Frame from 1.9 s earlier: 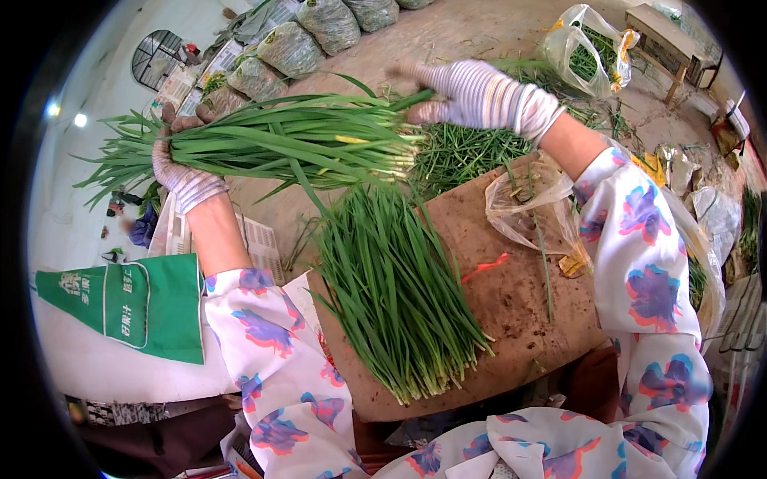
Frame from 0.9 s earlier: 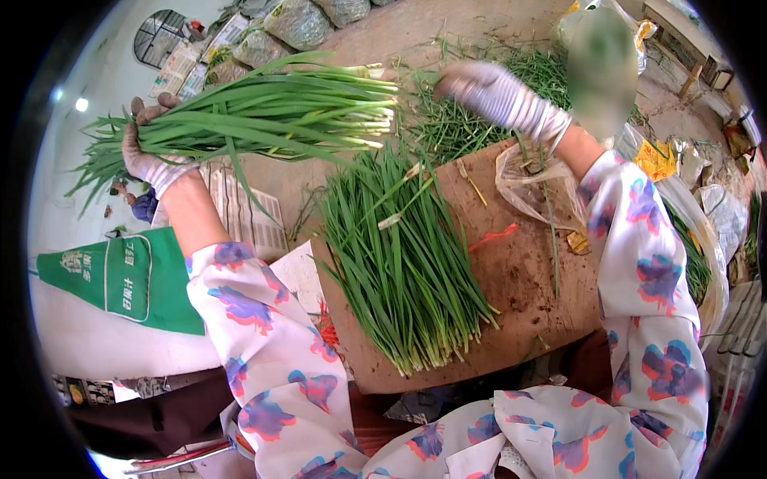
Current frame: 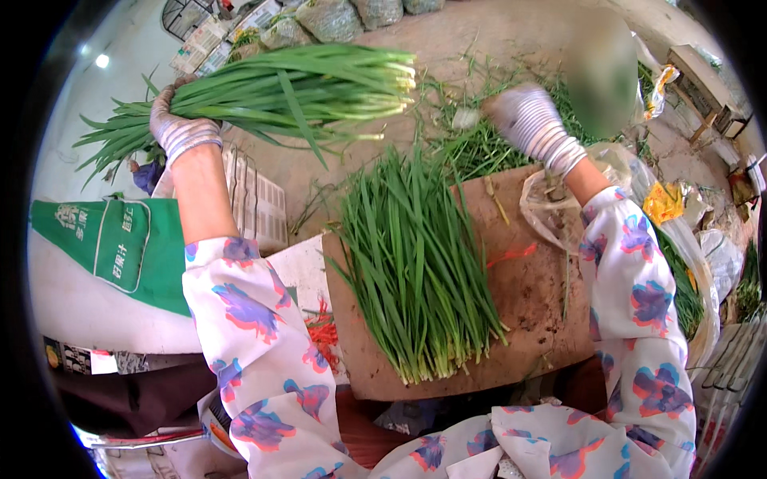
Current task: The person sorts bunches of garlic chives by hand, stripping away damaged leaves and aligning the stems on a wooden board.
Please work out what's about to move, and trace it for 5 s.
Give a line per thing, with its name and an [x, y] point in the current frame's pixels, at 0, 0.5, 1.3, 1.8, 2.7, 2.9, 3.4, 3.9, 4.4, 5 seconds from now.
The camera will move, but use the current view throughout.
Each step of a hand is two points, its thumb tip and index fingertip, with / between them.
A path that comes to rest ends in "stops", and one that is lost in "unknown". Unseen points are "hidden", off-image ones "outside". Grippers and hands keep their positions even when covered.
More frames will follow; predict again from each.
bunch of garlic chives: [264, 96] [364, 32] [372, 42] [453, 10] [381, 53] [259, 50] [174, 51] [184, 113] [128, 174] [154, 193]
left hand: [171, 89]/[178, 82] outside outside outside outside outside unknown
right hand: [507, 131]/[499, 115] [494, 87]/[491, 83] [655, 7]/outside outside unknown

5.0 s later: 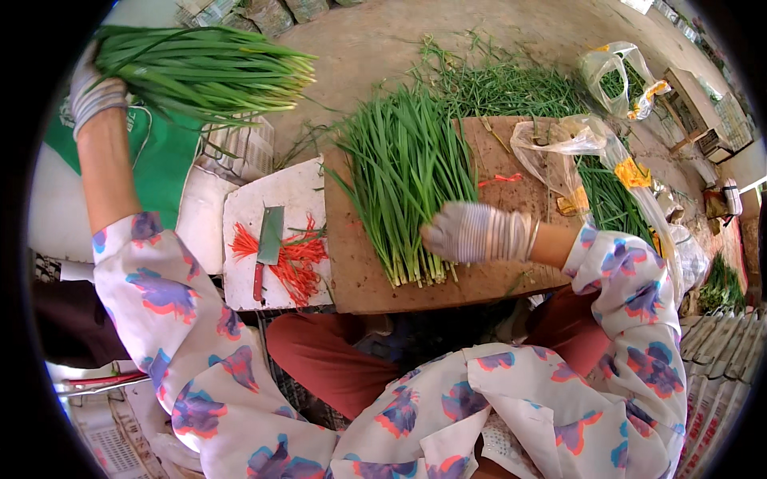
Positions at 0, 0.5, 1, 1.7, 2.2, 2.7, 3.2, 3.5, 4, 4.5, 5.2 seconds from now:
bunch of garlic chives: [192, 69] outside [510, 3] outside outside outside outside outside outside outside [385, 4]
right hand: [440, 242]/[444, 236] outside [489, 4]/outside [472, 87]/[467, 87] [533, 74]/[523, 67] [511, 65]/[503, 66] [465, 38]/[458, 39] [517, 76]/[515, 60] [468, 35]/[464, 40] [537, 71]/[537, 71] [480, 78]/[476, 71]

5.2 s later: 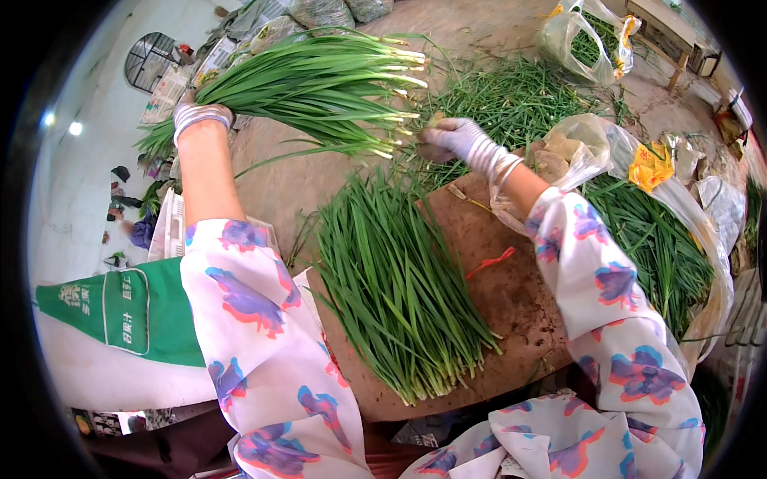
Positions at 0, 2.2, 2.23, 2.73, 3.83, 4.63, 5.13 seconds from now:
bunch of garlic chives: [288, 89] [254, 98] [267, 89] [221, 163] [214, 210] [252, 187] [255, 198]
left hand: [191, 88]/[205, 73] [160, 89]/[176, 81] [162, 87]/[176, 78] [110, 175]/[115, 132] [87, 241]/[78, 188] [115, 213]/[106, 163] [120, 216]/[110, 170]
right hand: [430, 128]/[425, 118] [416, 81]/[426, 70] [406, 93]/[418, 82] [517, 100]/[510, 75] [424, 200]/[431, 191] [372, 180]/[356, 170] [365, 195]/[353, 187]

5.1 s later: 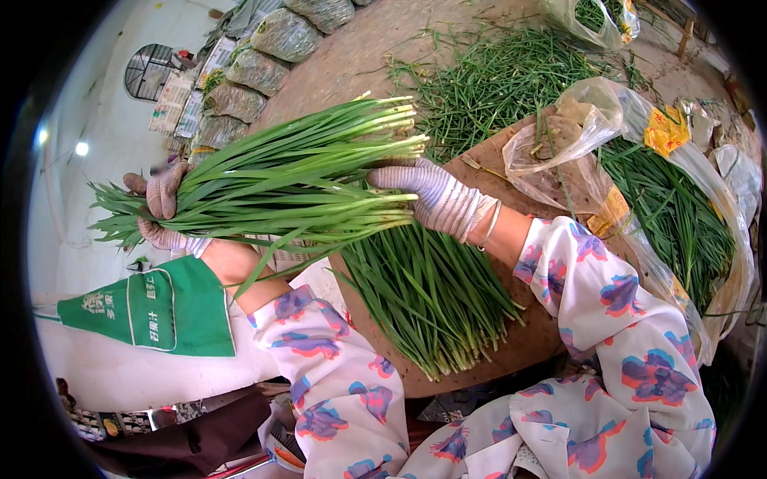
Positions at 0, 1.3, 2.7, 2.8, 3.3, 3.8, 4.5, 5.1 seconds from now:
bunch of garlic chives: [270, 182] [204, 379] [420, 275] stops
left hand: [142, 215]/[129, 174] [126, 383]/[98, 344] [278, 238]/[289, 234] [268, 296]/[265, 288] [382, 383]/[385, 373] [383, 316]/[379, 306] [407, 328]/[397, 314] [452, 283]/[455, 256]
right hand: [377, 172]/[365, 165] [507, 105]/[495, 71] [448, 320]/[462, 247] [447, 321]/[462, 248] [457, 308]/[475, 237] [451, 310]/[472, 238] [437, 322]/[450, 245] [432, 351]/[441, 333]

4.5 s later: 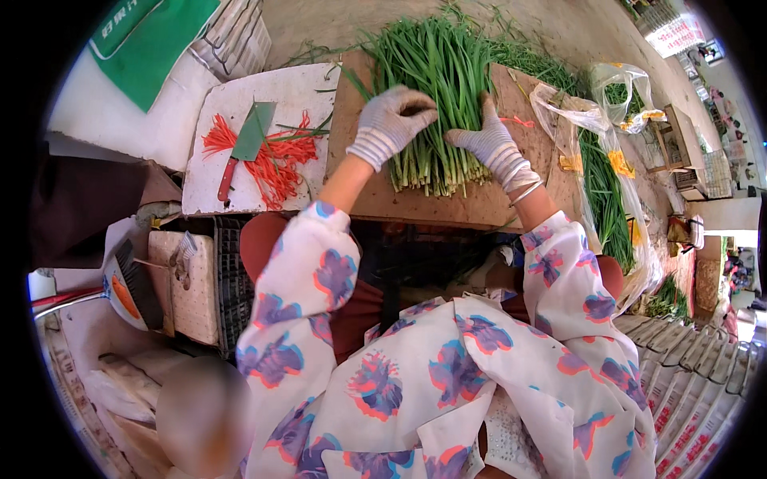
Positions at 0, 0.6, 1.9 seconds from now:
left hand: [432, 119]/[430, 104] [475, 117]/[477, 109] [484, 106]/[487, 105]
right hand: [447, 136]/[482, 99] [442, 150]/[459, 138] [447, 177]/[454, 176]

